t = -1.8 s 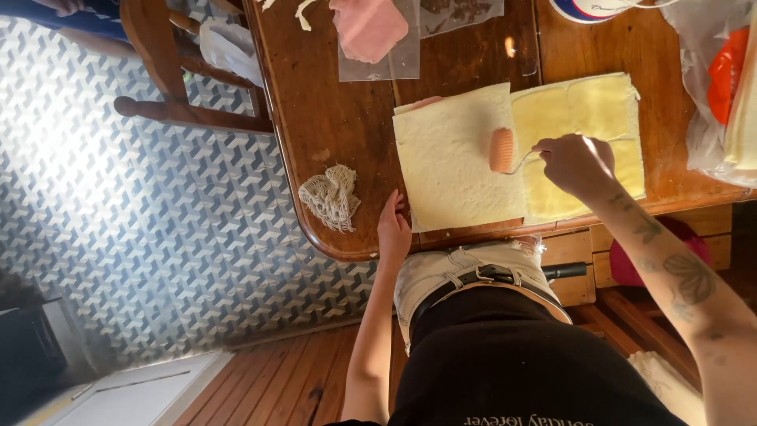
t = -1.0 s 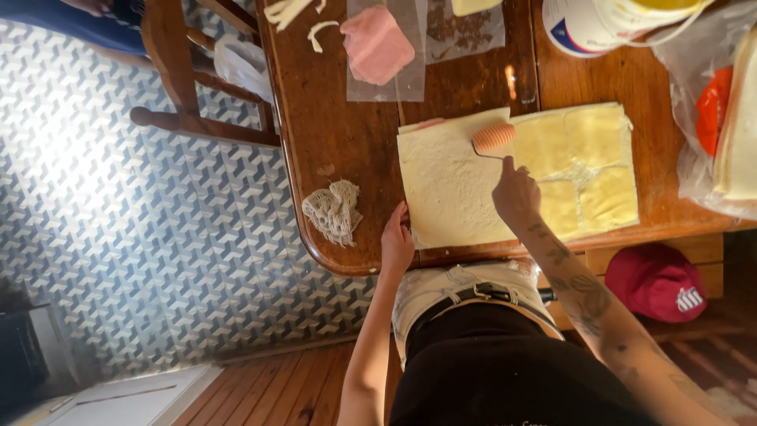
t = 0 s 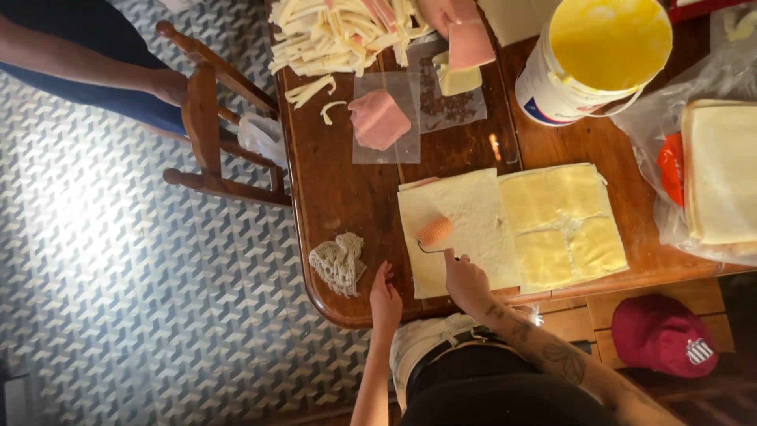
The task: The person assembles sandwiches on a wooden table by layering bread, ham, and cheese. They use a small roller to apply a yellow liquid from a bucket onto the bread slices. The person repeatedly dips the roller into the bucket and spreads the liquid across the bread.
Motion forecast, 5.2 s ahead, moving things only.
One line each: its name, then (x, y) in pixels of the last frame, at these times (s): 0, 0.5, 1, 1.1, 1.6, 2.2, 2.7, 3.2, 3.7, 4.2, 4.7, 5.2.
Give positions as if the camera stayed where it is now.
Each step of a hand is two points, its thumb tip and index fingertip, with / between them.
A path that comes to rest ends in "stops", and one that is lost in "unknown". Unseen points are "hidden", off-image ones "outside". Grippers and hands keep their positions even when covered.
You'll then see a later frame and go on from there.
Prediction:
small roller with orange ribbed head and black handle: (434, 232) (439, 195) (516, 198) (516, 200) (521, 189) (543, 169) (617, 121) (619, 116) (628, 112) (588, 84) (629, 58) (631, 70)
left hand: (389, 289)/(384, 263) (379, 287)/(377, 261) (363, 276)/(359, 253) (365, 278)/(362, 255) (372, 281)/(369, 257) (450, 153)/(450, 131) (505, 68)/(502, 66) (500, 53)/(496, 53) (503, 51)/(495, 47) (519, 105)/(513, 101) (463, 130)/(457, 123) (430, 123)/(423, 112)
right hand: (453, 269)/(446, 253) (467, 230)/(460, 223) (539, 243)/(533, 232) (540, 242)/(533, 232) (546, 234)/(539, 223) (576, 217)/(566, 204) (649, 177)/(641, 162) (649, 168)/(641, 154) (659, 161)/(652, 147) (620, 92)/(616, 105) (676, 82)/(657, 81) (675, 99)/(660, 94)

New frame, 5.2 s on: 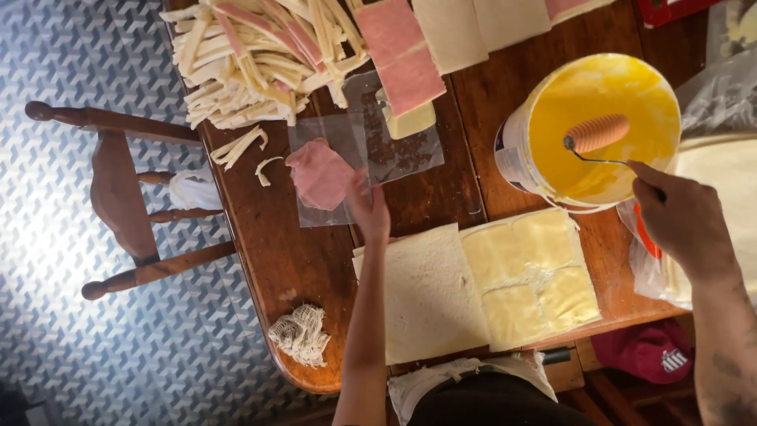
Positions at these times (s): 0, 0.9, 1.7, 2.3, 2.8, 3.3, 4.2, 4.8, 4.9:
small roller with orange ribbed head and black handle: (596, 134) (461, 38) (449, 9) (450, 70) (548, 118) (568, 113) outside outside outside
left hand: (372, 184)/(363, 172) (297, 221)/(274, 216) (293, 222)/(273, 214) (296, 221)/(276, 213) stops
right hand: (644, 181)/(629, 163) (477, 76)/(477, 65) (460, 49)/(464, 32) (473, 130)/(472, 103) (575, 128)/(573, 126) (615, 137)/(596, 132) outside/(529, 0) outside outside

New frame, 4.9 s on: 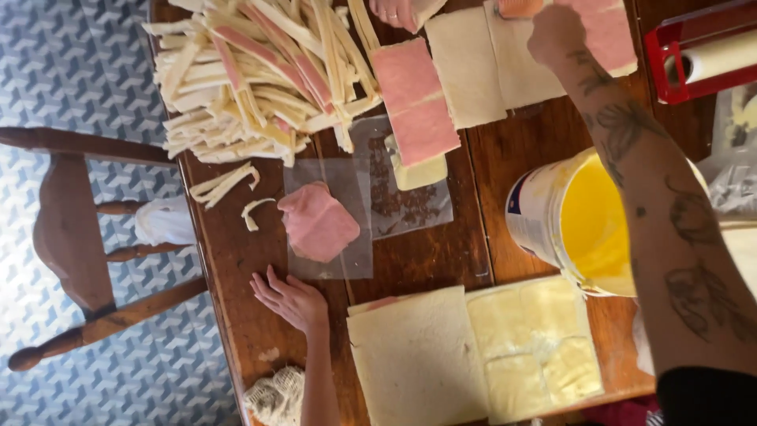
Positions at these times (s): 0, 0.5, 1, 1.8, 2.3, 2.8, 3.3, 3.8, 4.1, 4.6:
small roller with orange ribbed head and black handle: (518, 7) (509, 5) (505, 4) (551, 60) (543, 21) outside (537, 9) (541, 27) (553, 88) (489, 335)
left hand: (284, 280)/(268, 270) (282, 280)/(266, 268) (281, 280)/(266, 268) (283, 280)/(267, 269) (282, 279)/(267, 267) (282, 278)/(267, 267) (283, 276)/(267, 266) (285, 275)/(269, 264) (286, 275)/(270, 263) (280, 312)/(259, 302)
right hand: (542, 42)/(544, 43) (540, 39)/(530, 32) (535, 40)/(537, 45) (581, 80)/(581, 89) (577, 61)/(569, 64) (563, 27)/(556, 18) (559, 45)/(560, 49) (568, 62)/(562, 59) (588, 91)/(590, 93) (543, 404)/(538, 390)

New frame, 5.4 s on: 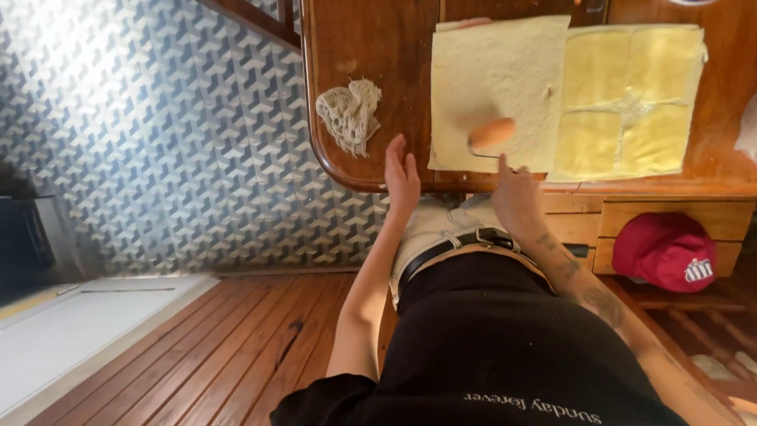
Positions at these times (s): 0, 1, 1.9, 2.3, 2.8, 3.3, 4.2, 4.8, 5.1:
small roller with orange ribbed head and black handle: (492, 134) (470, 8) outside outside outside outside outside outside outside
left hand: (409, 156)/(399, 135) (397, 123)/(411, 112) (407, 100)/(408, 90) (400, 93)/(401, 82) (394, 101)/(397, 88) (388, 105)/(391, 92) (385, 100)/(388, 87) (388, 85)/(390, 72) (388, 1)/outside
right hand: (507, 188)/(502, 158) (482, 65)/(479, 38) outside outside outside outside outside outside outside

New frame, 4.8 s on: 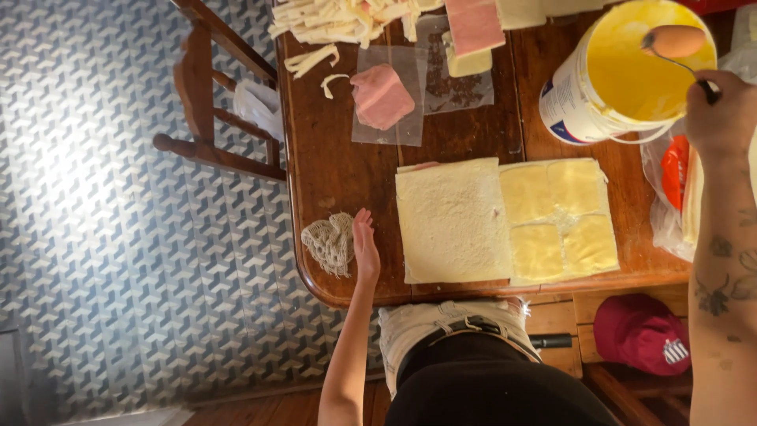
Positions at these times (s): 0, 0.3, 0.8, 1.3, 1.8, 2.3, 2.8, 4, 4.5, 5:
small roller with orange ribbed head and black handle: (674, 41) (693, 22) outside outside outside outside hidden hidden outside (708, 167)
left hand: (364, 223)/(365, 209) (359, 160)/(340, 151) (355, 146)/(333, 136) (357, 142)/(335, 133) (357, 143)/(335, 134) (357, 141)/(335, 132) (358, 142)/(336, 133) (358, 143)/(336, 133) (356, 147)/(336, 136) (357, 152)/(338, 140)
right hand: (699, 86)/(695, 74) (713, 66)/(706, 62) outside outside outside outside outside outside outside (751, 261)/(730, 264)

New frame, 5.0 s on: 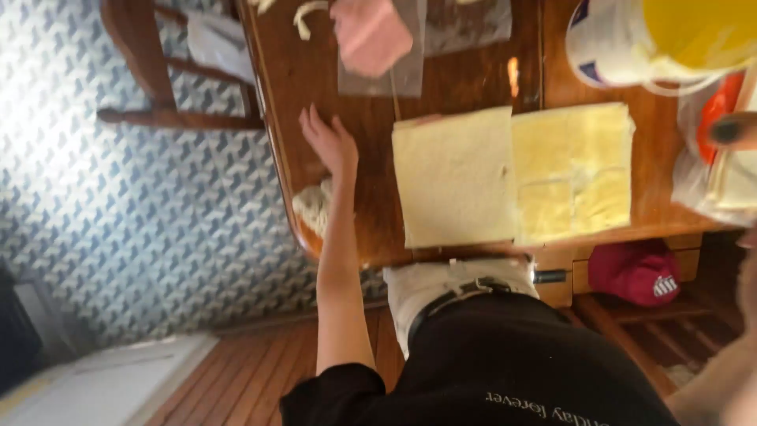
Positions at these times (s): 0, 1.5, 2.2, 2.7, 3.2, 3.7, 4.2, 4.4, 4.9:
small roller with orange ribbed head and black handle: (736, 131) (499, 243) (442, 236) (530, 142) (642, 24) (712, 35) (702, 37) (703, 36) outside
left hand: (333, 117)/(309, 104) (407, 262)/(391, 238) (396, 257)/(394, 230) (379, 238)/(371, 213) (388, 232)/(378, 210) (393, 215)/(385, 191) (374, 190)/(358, 166) (355, 148)/(336, 129) (342, 122)/(316, 106)
right hand: outside/(734, 240) (519, 289)/(515, 267) (503, 242)/(473, 232) unknown

